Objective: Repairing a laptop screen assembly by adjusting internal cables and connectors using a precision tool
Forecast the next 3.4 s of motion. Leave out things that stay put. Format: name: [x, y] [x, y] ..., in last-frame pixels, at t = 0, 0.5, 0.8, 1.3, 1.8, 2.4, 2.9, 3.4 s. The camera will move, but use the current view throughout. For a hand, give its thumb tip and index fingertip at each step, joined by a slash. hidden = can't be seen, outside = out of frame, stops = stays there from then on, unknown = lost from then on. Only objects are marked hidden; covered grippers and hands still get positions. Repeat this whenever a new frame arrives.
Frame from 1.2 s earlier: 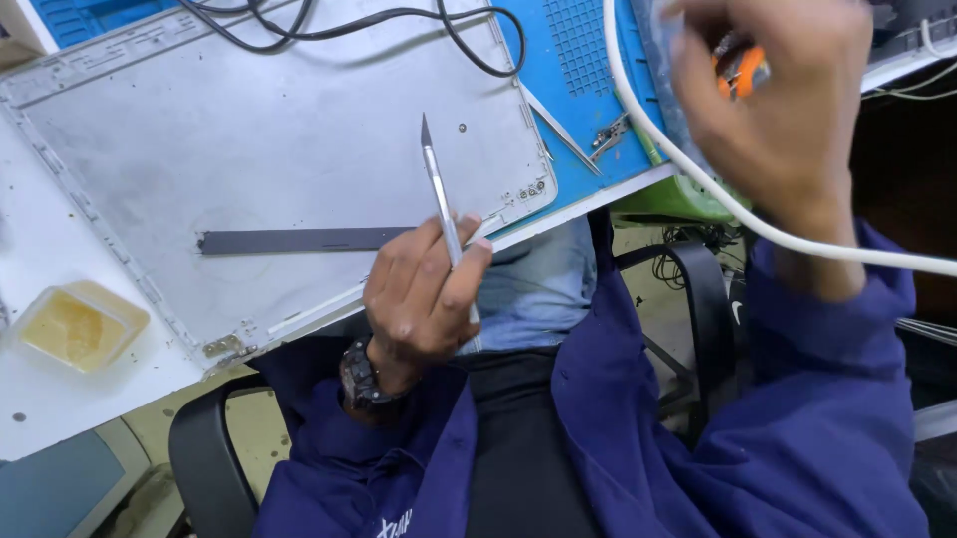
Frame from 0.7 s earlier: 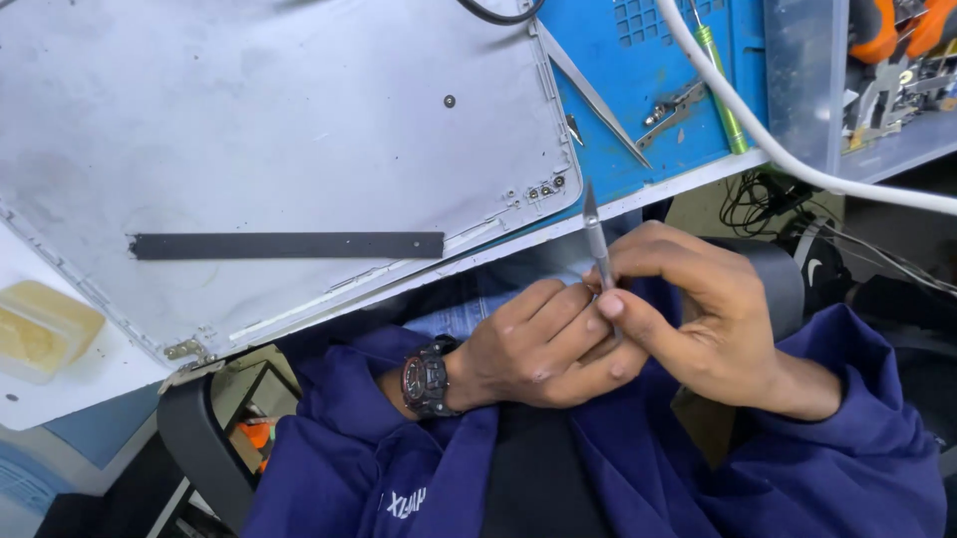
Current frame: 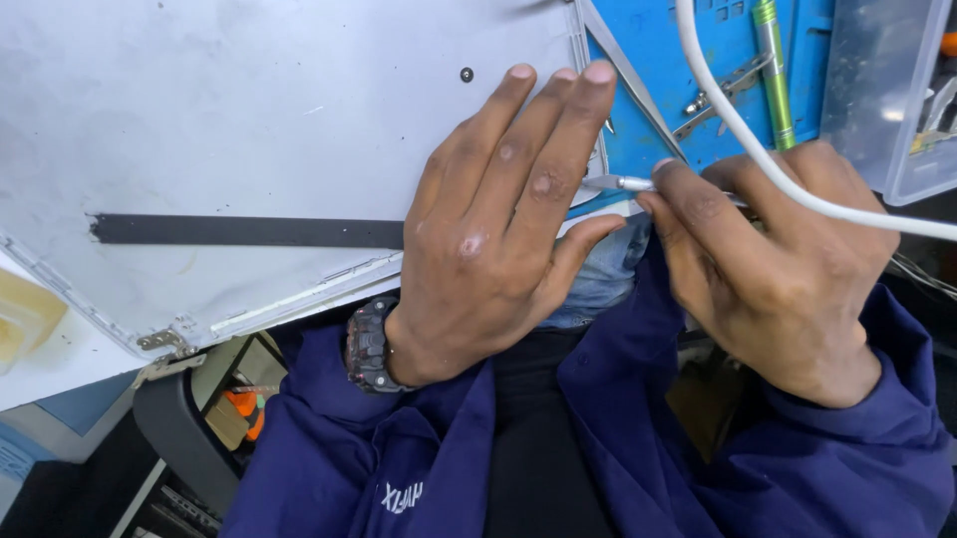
silver precision craft knife: [637, 184] [634, 174] [632, 173] [637, 173] [630, 203] [622, 208] [608, 210] [605, 202]
left hand: [635, 213]/[594, 92] [626, 155]/[578, 75] [617, 138]/[578, 59] [603, 110]/[587, 45] [566, 137]/[600, 121] [578, 151]/[591, 144] [570, 137]/[588, 89] [546, 221]/[491, 89]
right hand: [642, 187]/[663, 173] [636, 176]/[664, 174] [633, 173]/[657, 169] [644, 175]/[662, 165] [649, 210]/[649, 204] [622, 222]/[619, 182] [609, 221]/[621, 210] [608, 216]/[618, 194]

